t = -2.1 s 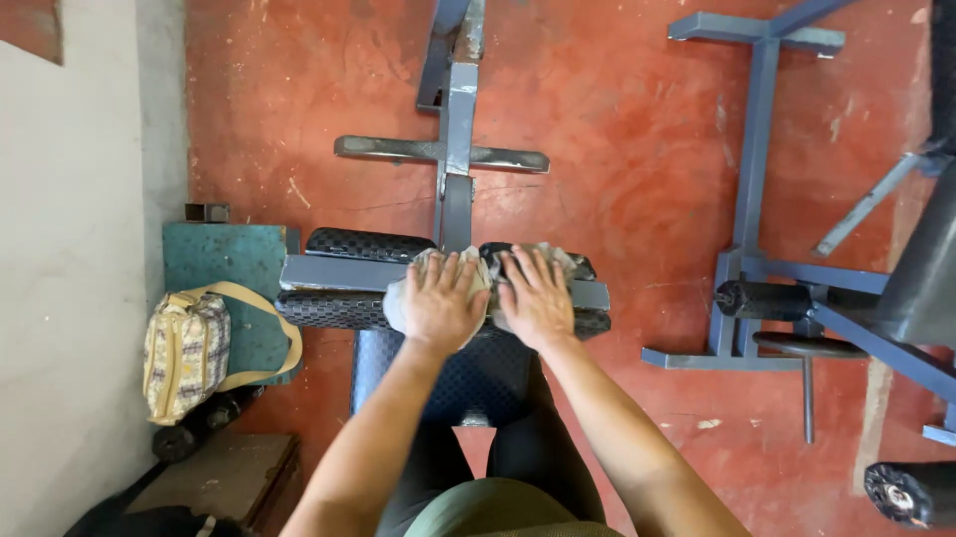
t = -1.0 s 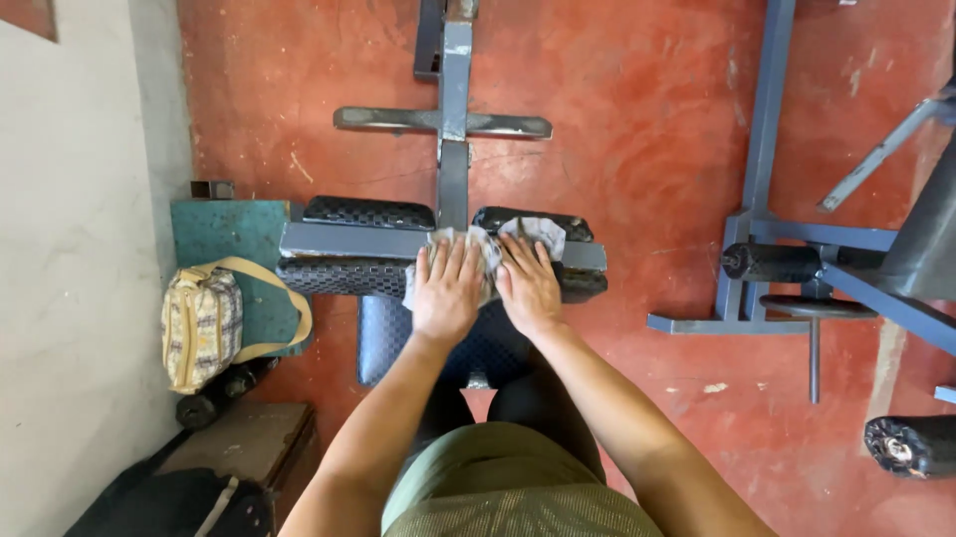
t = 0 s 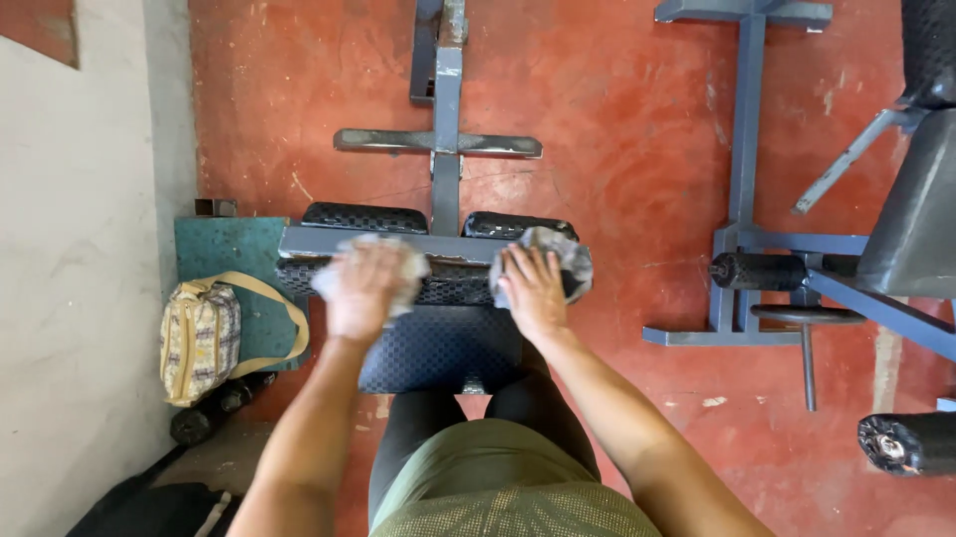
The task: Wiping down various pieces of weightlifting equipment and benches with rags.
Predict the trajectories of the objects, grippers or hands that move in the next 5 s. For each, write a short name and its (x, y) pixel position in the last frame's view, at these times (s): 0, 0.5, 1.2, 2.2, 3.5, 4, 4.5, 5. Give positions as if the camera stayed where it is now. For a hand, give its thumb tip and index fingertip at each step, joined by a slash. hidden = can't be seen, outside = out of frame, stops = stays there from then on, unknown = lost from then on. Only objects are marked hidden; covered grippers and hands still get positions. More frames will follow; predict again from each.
white rag: (370, 273) (339, 260) (402, 241) (316, 256) (347, 227) (329, 225) (328, 254) (311, 243)
dark grey rag: (544, 264) (548, 255) (522, 232) (411, 241) (403, 217) (402, 213) (403, 215) (409, 230)
left hand: (400, 274)/(401, 247) (357, 235)/(342, 219) (437, 242)/(413, 219) (349, 255)/(325, 222) (392, 207)/(387, 216) (371, 199)/(348, 193) (327, 228)/(302, 211) (357, 241)/(353, 211)
right hand: (499, 278)/(502, 250) (518, 237)/(527, 228) (488, 220)/(491, 197) (379, 219)/(390, 210) (383, 205)/(393, 189) (379, 202)/(389, 185) (382, 203)/(391, 189) (384, 205)/(395, 199)

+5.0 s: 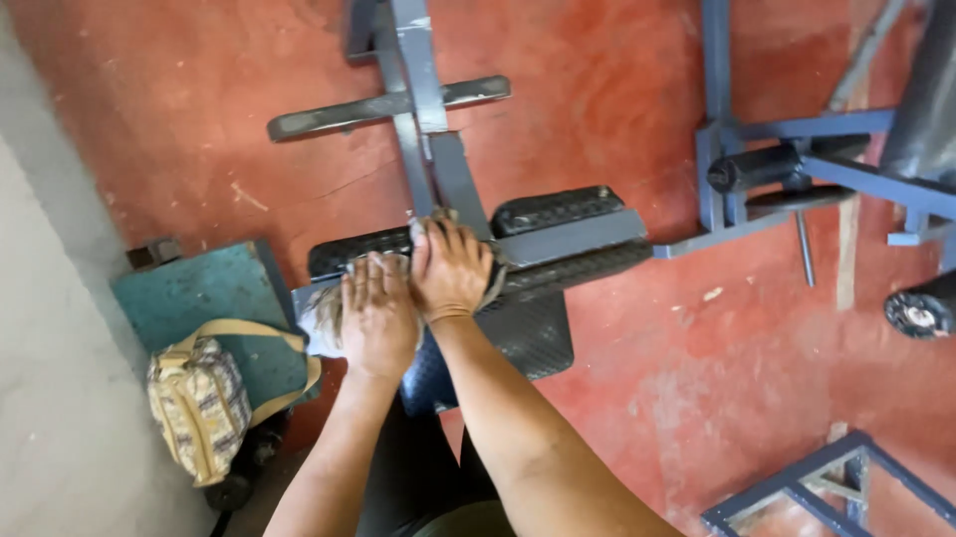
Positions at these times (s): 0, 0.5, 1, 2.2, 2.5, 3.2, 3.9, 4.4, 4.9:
white rag: (351, 307) (452, 277) (455, 275) (470, 271) (469, 273) (479, 271) (552, 250) (558, 246) (561, 243)
dark grey rag: (456, 255) (574, 247) (560, 264) (612, 217) (541, 220) (571, 209) (638, 235) (630, 254) (615, 203)
left hand: (402, 288)/(386, 252) (512, 278)/(518, 247) (495, 252)/(492, 225) (519, 261)/(510, 234) (518, 261)/(509, 233) (526, 263)/(516, 237) (581, 241)/(583, 206) (609, 245)/(599, 208) (611, 241)/(601, 207)
right hand: (418, 235)/(427, 221) (549, 249)/(555, 234) (542, 293)/(537, 261) (620, 191)/(625, 188) (494, 224)/(495, 215) (545, 197)/(555, 190) (613, 235)/(655, 207) (651, 234)/(622, 244) (626, 198)/(601, 209)

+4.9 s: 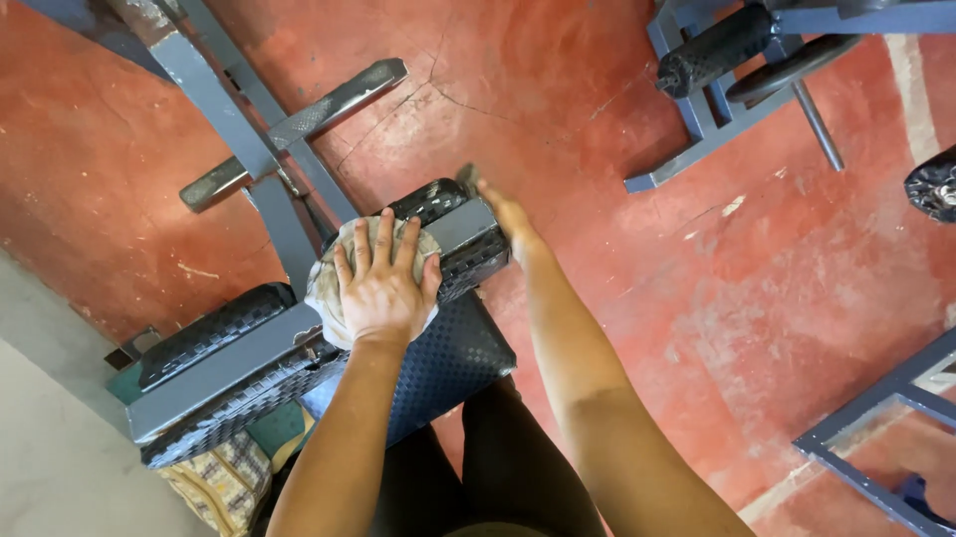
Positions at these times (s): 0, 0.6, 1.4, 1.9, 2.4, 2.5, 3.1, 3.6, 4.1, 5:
white rag: (370, 279) (371, 280) (187, 411) (175, 432) (160, 428) (175, 443) (172, 418) (122, 462) (130, 375) (216, 378)
dark grey rag: (475, 188) (454, 193) (332, 285) (331, 289) (195, 369) (206, 358) (177, 371) (171, 376) stops
left hand: (436, 255)/(415, 218) (434, 256)/(414, 218) (190, 378)/(137, 372) (235, 404)/(185, 372) (122, 416)/(128, 380) (169, 444)/(140, 422) (129, 404)/(181, 384) (75, 454)/(133, 419) (137, 386)/(139, 346) (203, 369)/(219, 349)
right hand: (473, 184)/(472, 195) (438, 165)/(436, 165) (284, 299)/(269, 270) (278, 298)/(282, 277) (143, 386)/(134, 338) (148, 387)/(149, 337) (138, 386)/(132, 353) (130, 393)/(127, 355) (126, 397)/(125, 360) (118, 395)/(113, 362)

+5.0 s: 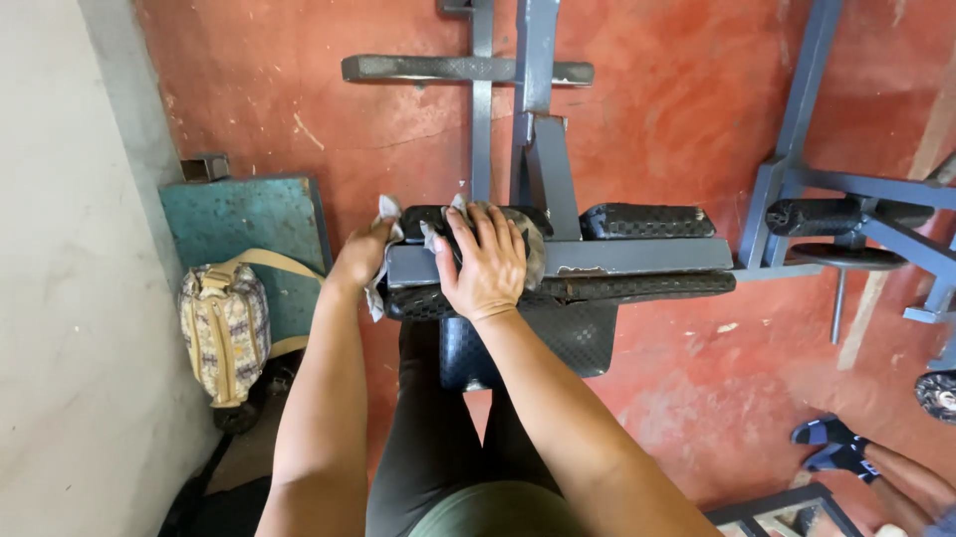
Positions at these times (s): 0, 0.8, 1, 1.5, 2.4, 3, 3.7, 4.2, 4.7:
white rag: (381, 254) (471, 345) (473, 336) (425, 233) (471, 156) (474, 167) (470, 163) (638, 183) (485, 197)
dark grey rag: (490, 246) (725, 330) (716, 291) (707, 161) (642, 182) (641, 188) (623, 196) (771, 174) (774, 171)
black padded crossbar on pivoting arm: (559, 264) (580, 288) (603, 271) (620, 150) (642, 181) stops
left hand: (383, 240)/(390, 228) (424, 331)/(445, 300) (407, 326)/(433, 285) (443, 224)/(409, 227) (539, 166)/(507, 99) (533, 173)/(498, 107) (531, 173)/(502, 106) (699, 199)/(689, 131) (533, 214)/(520, 151)
right hand: (436, 237)/(447, 207) (751, 331)/(738, 295) (715, 300)/(718, 255) (665, 150)/(673, 112) (576, 212)/(588, 168) (577, 202)/(582, 171) (555, 226)/(559, 179) (746, 160)/(767, 123) (750, 159)/(773, 121)

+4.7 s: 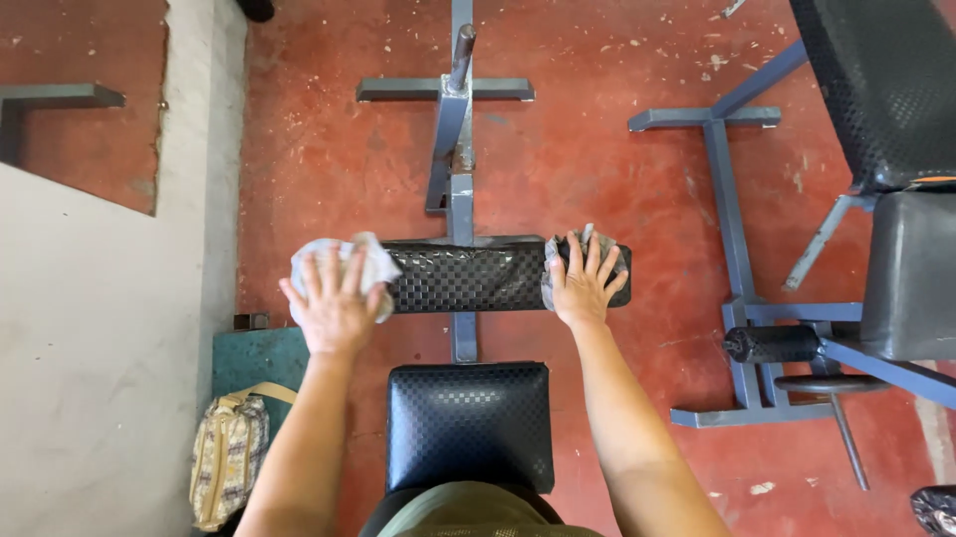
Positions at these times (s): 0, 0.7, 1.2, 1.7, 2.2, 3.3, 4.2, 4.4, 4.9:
white rag: (344, 276) (417, 276) (397, 267) (398, 270) (394, 266) (339, 265) (344, 263) (310, 273) (399, 273)
dark grey rag: (581, 267) (583, 265) (513, 267) (583, 271) (605, 278) (482, 272) (484, 279) (489, 282) (499, 246)
black padded crossbar on pivoting arm: (468, 276) (468, 276) (468, 276) (468, 276) (468, 276) (468, 276) (468, 276) (468, 276) (469, 254)
left hand: (381, 289)/(362, 249) (459, 300)/(454, 260) (445, 276)/(429, 238) (447, 277)/(426, 239) (444, 276)/(424, 237) (343, 233)/(330, 244) (350, 232)/(336, 246) (300, 236)/(314, 265) (432, 314)/(433, 247)
right hand: (556, 259)/(571, 237) (555, 257)/(571, 235) (478, 279)/(485, 243) (557, 253)/(581, 234) (601, 263)/(620, 245) (441, 295)/(457, 244) (445, 305)/(462, 248) (448, 307)/(466, 250) (461, 256)/(470, 221)

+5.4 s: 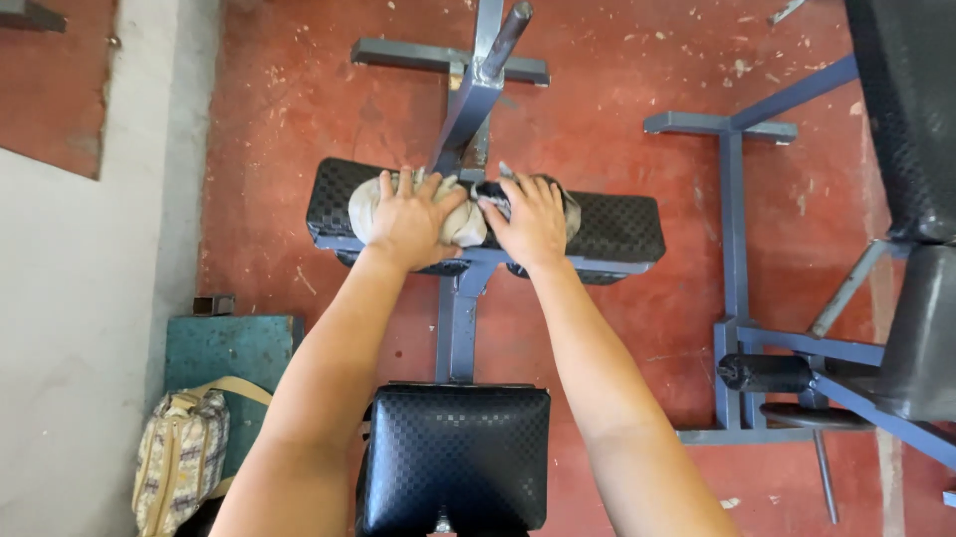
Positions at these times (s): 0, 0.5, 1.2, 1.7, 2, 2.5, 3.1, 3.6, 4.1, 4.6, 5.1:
white rag: (418, 210) (418, 170) (425, 297) (427, 464) (425, 423) (418, 422) (416, 499) (433, 400) (390, 379) (397, 494) (494, 416)
dark grey rag: (527, 207) (525, 172) (503, 279) (502, 425) (504, 400) (500, 420) (500, 488) (513, 401) (506, 397) (436, 417) (547, 453)
black padded crossbar on pivoting arm: (485, 224) (481, 188) (472, 174) (472, 174) hidden hidden hidden hidden hidden hidden hidden
left hand: (455, 255)/(462, 192) (461, 197)/(457, 160) (441, 310)/(439, 275) (476, 494)/(459, 457) (469, 444)/(458, 414) (457, 436)/(452, 401) (455, 517)/(455, 484) (478, 404)/(468, 376) (410, 374)/(393, 365) (437, 503)/(413, 477) (522, 454)/(528, 423)
right hand: (482, 204)/(497, 181) (485, 167)/(501, 148) (490, 273)/(505, 253) (476, 444)/(475, 413) (472, 400)/(473, 376) (469, 420)/(469, 395) (466, 495)/(468, 473) (482, 388)/(486, 368) (478, 386)/(483, 368) (412, 454)/(400, 431) (545, 457)/(556, 450)

